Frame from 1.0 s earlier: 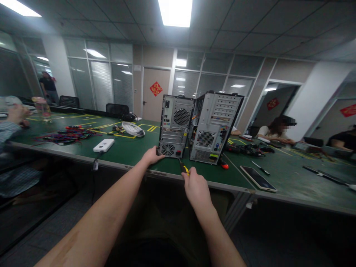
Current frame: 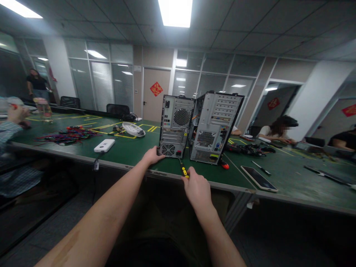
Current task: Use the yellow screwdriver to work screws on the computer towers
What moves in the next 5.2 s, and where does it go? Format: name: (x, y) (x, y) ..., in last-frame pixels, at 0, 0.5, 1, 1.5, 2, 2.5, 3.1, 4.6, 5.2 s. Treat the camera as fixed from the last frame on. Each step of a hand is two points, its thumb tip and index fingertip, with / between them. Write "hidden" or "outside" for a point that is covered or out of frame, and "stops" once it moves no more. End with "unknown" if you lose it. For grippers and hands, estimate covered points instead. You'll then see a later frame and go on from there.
right hand: (184, 177)/(188, 175) (185, 172)/(189, 176) (184, 175)/(189, 176) (185, 176)/(188, 174) (186, 173)/(189, 174) (187, 172)/(189, 170) stops

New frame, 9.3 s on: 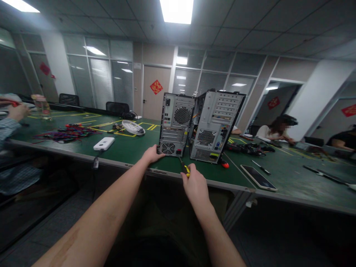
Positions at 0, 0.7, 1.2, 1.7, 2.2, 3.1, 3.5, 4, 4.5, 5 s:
right hand: (184, 173)/(187, 169) (183, 176)/(186, 171) (183, 174)/(186, 172) (185, 183)/(185, 173) (183, 181)/(182, 174) (183, 182)/(181, 173) (185, 181)/(184, 172) (185, 180)/(183, 172) stops

